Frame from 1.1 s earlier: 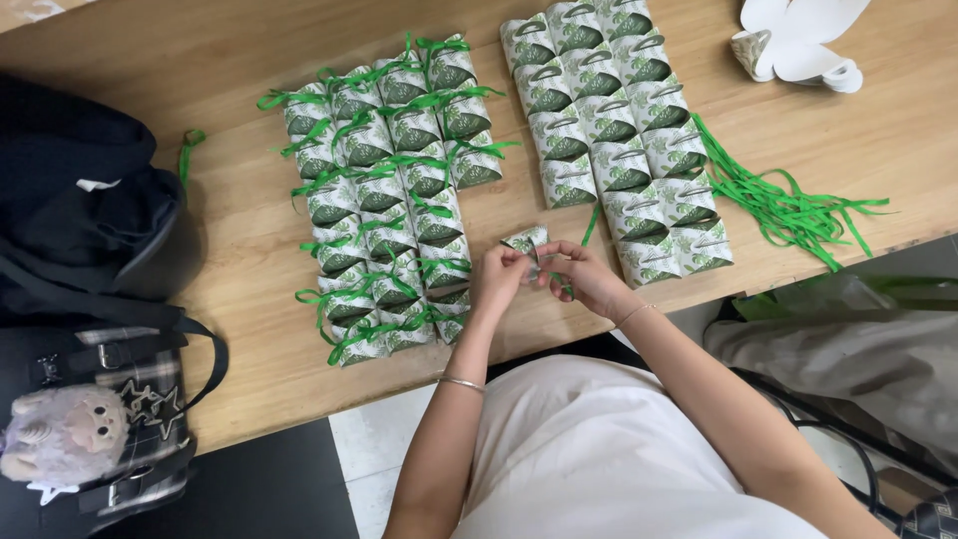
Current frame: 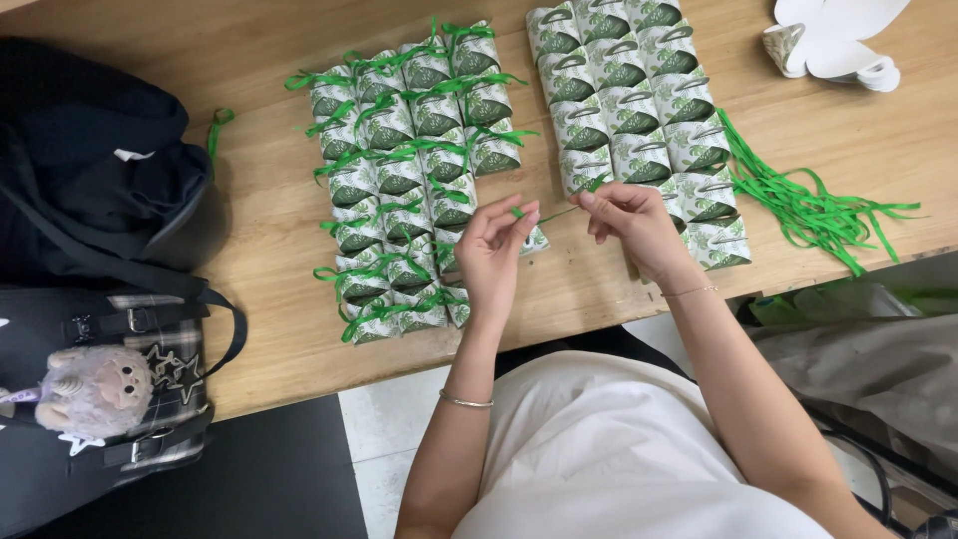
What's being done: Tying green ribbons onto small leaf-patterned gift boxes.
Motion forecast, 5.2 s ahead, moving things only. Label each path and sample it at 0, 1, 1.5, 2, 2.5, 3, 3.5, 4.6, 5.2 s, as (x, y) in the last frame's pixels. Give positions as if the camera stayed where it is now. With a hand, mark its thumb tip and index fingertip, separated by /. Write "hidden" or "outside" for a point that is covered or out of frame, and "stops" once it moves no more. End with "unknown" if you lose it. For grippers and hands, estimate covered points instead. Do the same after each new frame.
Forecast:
small leaf-patterned gift box: (528, 241) (528, 241) (528, 241) (528, 241) (528, 241) (528, 241) (528, 241) (558, 256) (561, 274)
green ribbon: (548, 216) (561, 251) (566, 239) (563, 238) (560, 247) (560, 255) (561, 245) (553, 250) (571, 256)
left hand: (531, 218)/(515, 197) (569, 236)/(558, 196) (567, 236)/(553, 211) (556, 234)/(557, 237) (566, 239)/(558, 230) (548, 239)/(548, 242) (503, 239)/(499, 241) (543, 254)/(537, 247) (549, 254)/(562, 259)
right hand: (590, 199)/(579, 207) (571, 225)/(567, 228) (575, 217)/(571, 222) (580, 228)/(574, 204) (574, 235)/(569, 226) (597, 229)/(592, 230) (638, 242)/(644, 252) (569, 262)/(571, 248) (589, 260)/(581, 263)

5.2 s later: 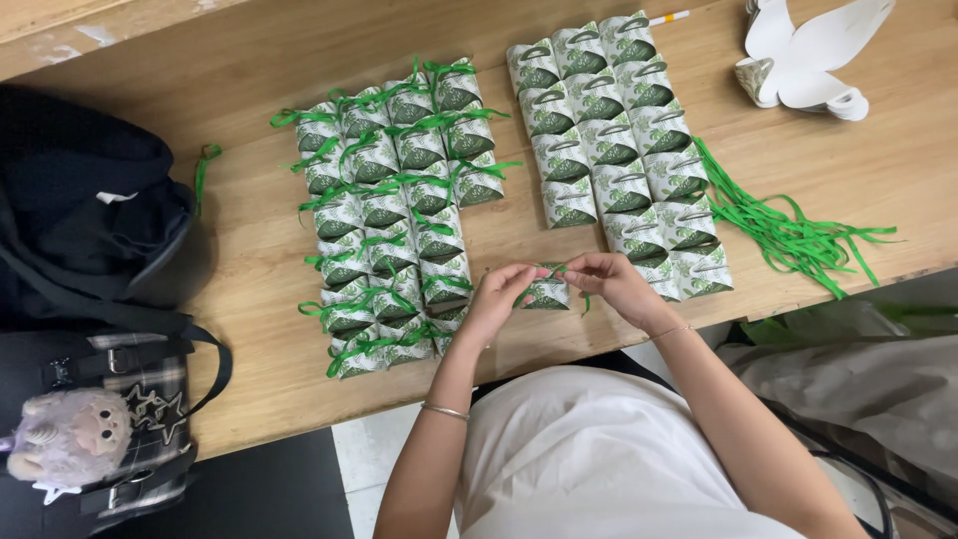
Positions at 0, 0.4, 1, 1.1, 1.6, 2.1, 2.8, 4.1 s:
left hand: (530, 270)/(544, 275) (534, 266)/(539, 260) (539, 278)/(536, 273) (537, 279)/(534, 273) (537, 273)/(530, 273) (541, 273)/(534, 264) (541, 266)/(530, 257) (532, 269)/(537, 273)
right hand: (570, 276)/(563, 279) (564, 260)/(551, 260) (556, 254)/(554, 260) (554, 258)/(549, 260) (551, 263)/(542, 259) (550, 272)/(549, 259) (548, 274)/(549, 254) (558, 277)/(558, 277)

